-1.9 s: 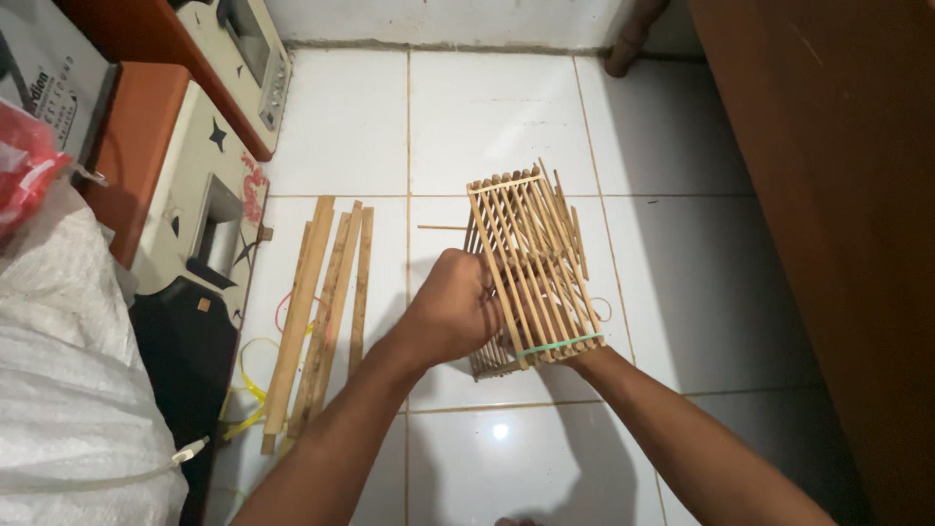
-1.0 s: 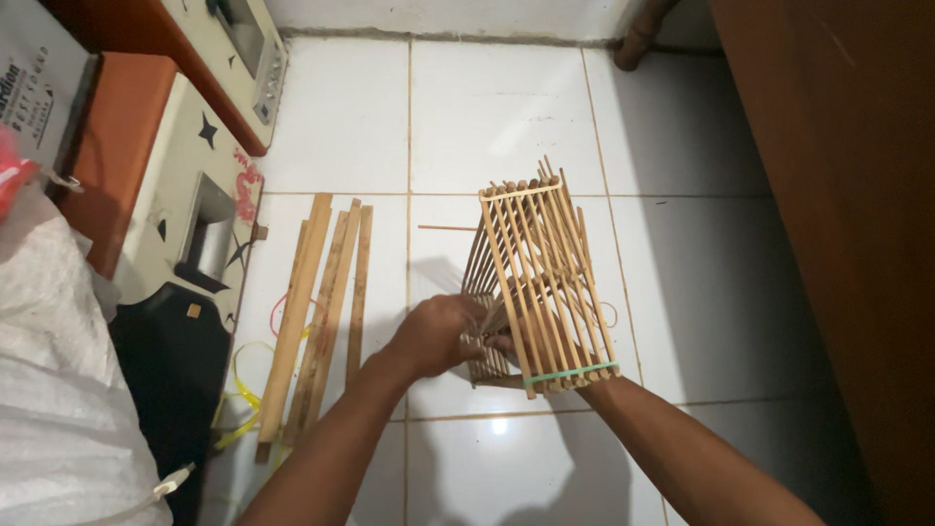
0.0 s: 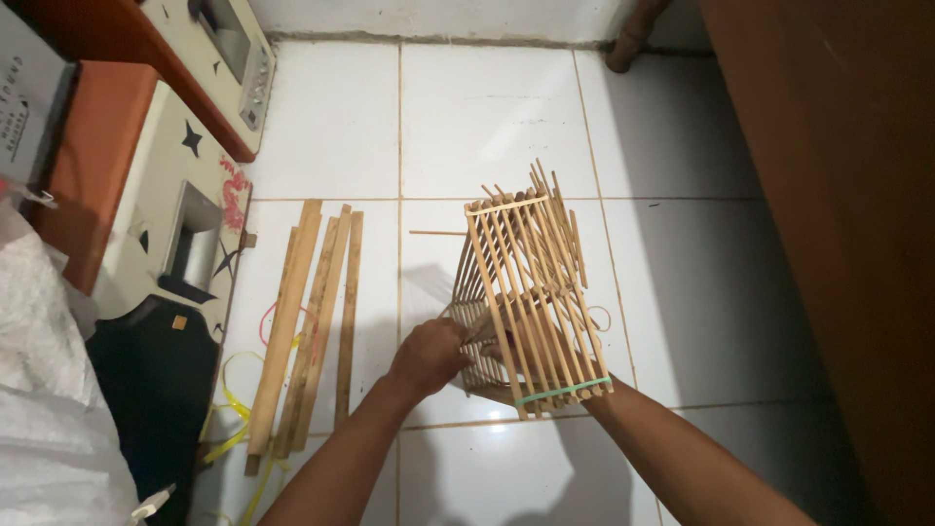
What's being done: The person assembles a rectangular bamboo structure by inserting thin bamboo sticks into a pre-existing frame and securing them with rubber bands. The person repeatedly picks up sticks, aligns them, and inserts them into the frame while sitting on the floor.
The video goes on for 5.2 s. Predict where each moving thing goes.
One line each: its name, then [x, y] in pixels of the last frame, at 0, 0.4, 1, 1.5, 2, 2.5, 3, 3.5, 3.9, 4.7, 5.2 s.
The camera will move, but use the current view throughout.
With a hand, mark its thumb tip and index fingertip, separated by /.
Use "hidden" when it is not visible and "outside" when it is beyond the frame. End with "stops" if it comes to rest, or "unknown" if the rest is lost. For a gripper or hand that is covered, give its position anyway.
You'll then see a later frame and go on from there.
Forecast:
rectangular bamboo frame: [526, 310] [524, 299] [519, 293] [503, 290] [500, 279] [500, 278] [476, 290] [460, 387] [453, 390] [440, 391] [443, 379]
thin bamboo stick: hidden hidden hidden hidden hidden hidden [545, 297] [545, 297] [545, 297] [561, 303] [550, 363]
left hand: [471, 365]/[464, 347] [469, 368]/[464, 326] [514, 345]/[495, 324] [506, 322]/[491, 320] [497, 310]/[483, 297] [500, 303]/[495, 301] [459, 313]/[458, 314] [447, 391]/[444, 384] [446, 391]/[444, 387] [459, 400]/[447, 374] [521, 384]/[505, 379]
right hand: [501, 341]/[497, 319] [549, 315]/[553, 297] [575, 322]/[576, 317] [573, 327]/[576, 321] [562, 328]/[562, 311] [507, 390]/[524, 320] [487, 388]/[493, 353] [469, 465]/[476, 459] [550, 349]/[547, 351] [577, 338]/[579, 328] [551, 395]/[549, 395]

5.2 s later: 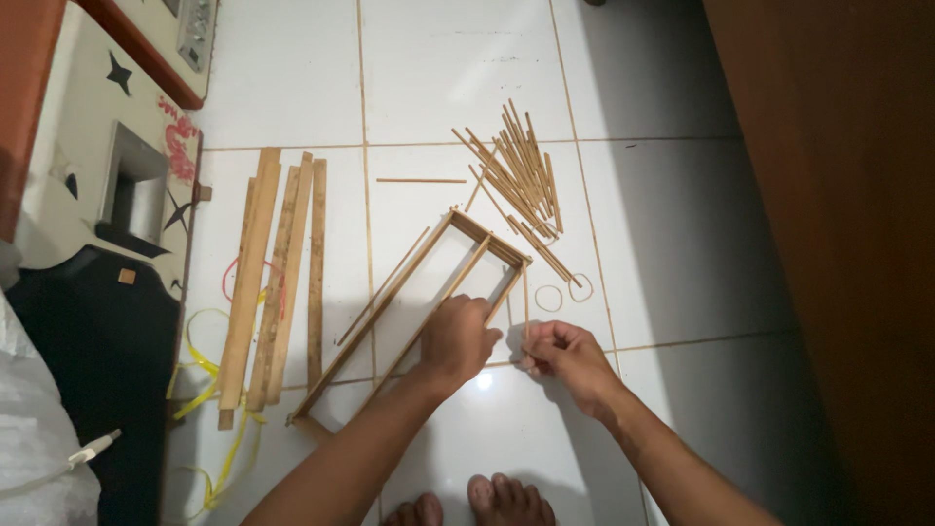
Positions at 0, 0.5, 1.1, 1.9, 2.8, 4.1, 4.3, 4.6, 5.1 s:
thin bamboo stick: [526, 308] [515, 312] [515, 310] [506, 296] [490, 277] [471, 266] [470, 268] [458, 260] [461, 263]
left hand: [497, 331]/[481, 326] [487, 304]/[483, 297] [496, 294]/[491, 289] [484, 284]/[474, 275] [456, 267]/[451, 265] [429, 245]/[435, 243] [425, 242]/[429, 235] [420, 246]/[416, 217] [417, 235]/[416, 212]
right hand: [529, 341]/[527, 341] [519, 352]/[518, 350] [516, 353]/[520, 348] [530, 328]/[530, 326] [515, 308]/[516, 309] [503, 292]/[517, 287] [508, 294]/[516, 291] [500, 291]/[507, 286] [499, 290]/[506, 289]

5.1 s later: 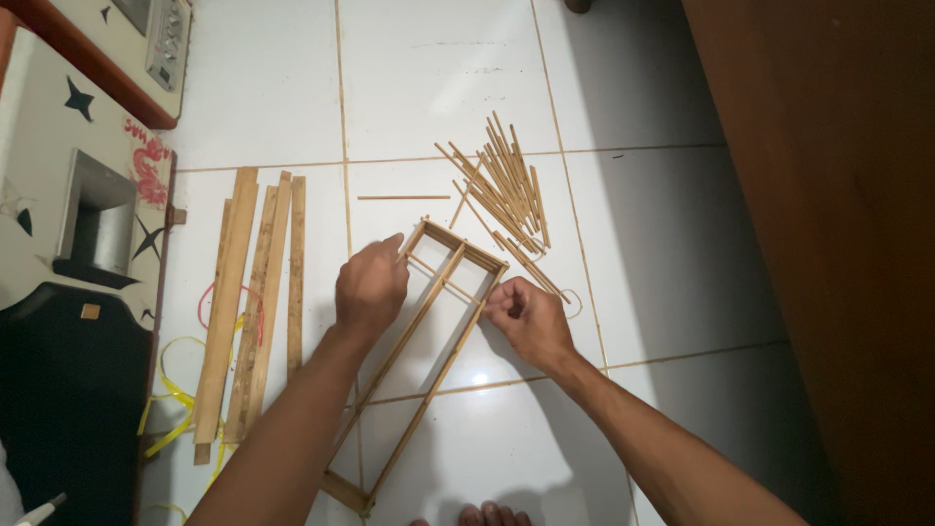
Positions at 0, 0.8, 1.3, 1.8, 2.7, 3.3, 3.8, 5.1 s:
rectangular bamboo frame: [400, 354] [411, 374] [418, 387] [418, 385] [419, 383] [419, 381] [420, 383] [426, 387]
thin bamboo stick: [447, 282] [471, 308] [481, 316] [480, 314] [483, 315] [484, 315] [485, 316] [496, 323]
left hand: [402, 254]/[401, 230] [435, 281]/[447, 278] [448, 295]/[455, 268] [451, 293]/[445, 268] [442, 300]/[455, 280] [450, 300]/[439, 298] [457, 296]/[448, 276] [459, 298]/[452, 282]
right hand: [488, 308]/[494, 306] [518, 317]/[526, 311] [474, 308]/[481, 308] [472, 306]/[482, 307] [473, 304]/[481, 303] [471, 303]/[481, 303] [472, 299]/[481, 301] [529, 363]/[534, 356]

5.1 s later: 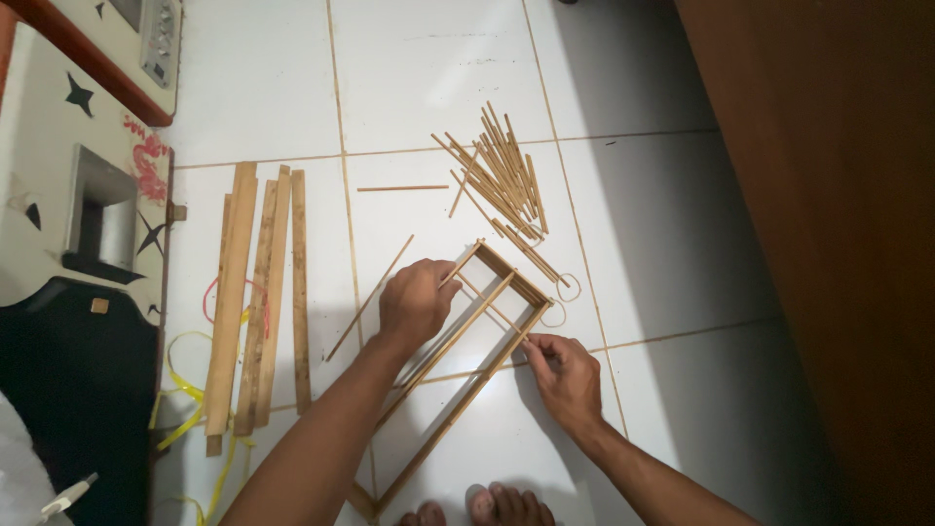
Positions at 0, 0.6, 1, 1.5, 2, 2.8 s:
rectangular bamboo frame: [427, 373] [426, 370] [424, 370] [419, 369] [412, 358] [413, 356]
thin bamboo stick: [494, 308] [489, 309] [487, 309] [481, 303] [467, 288] [468, 285]
thin bamboo stick: [526, 253] [526, 253] [526, 253] [525, 251] [538, 259] [521, 333]
left hand: [457, 285]/[448, 269] [474, 316]/[460, 301] [476, 326]/[457, 331] [470, 319]/[451, 326] [455, 304]/[443, 315] [458, 304]/[449, 298]
right hand: [527, 345]/[532, 339] [532, 349]/[538, 336] [572, 297]/[576, 291] [545, 274]/[552, 270] [566, 287]/[573, 285] [525, 363]/[524, 379]

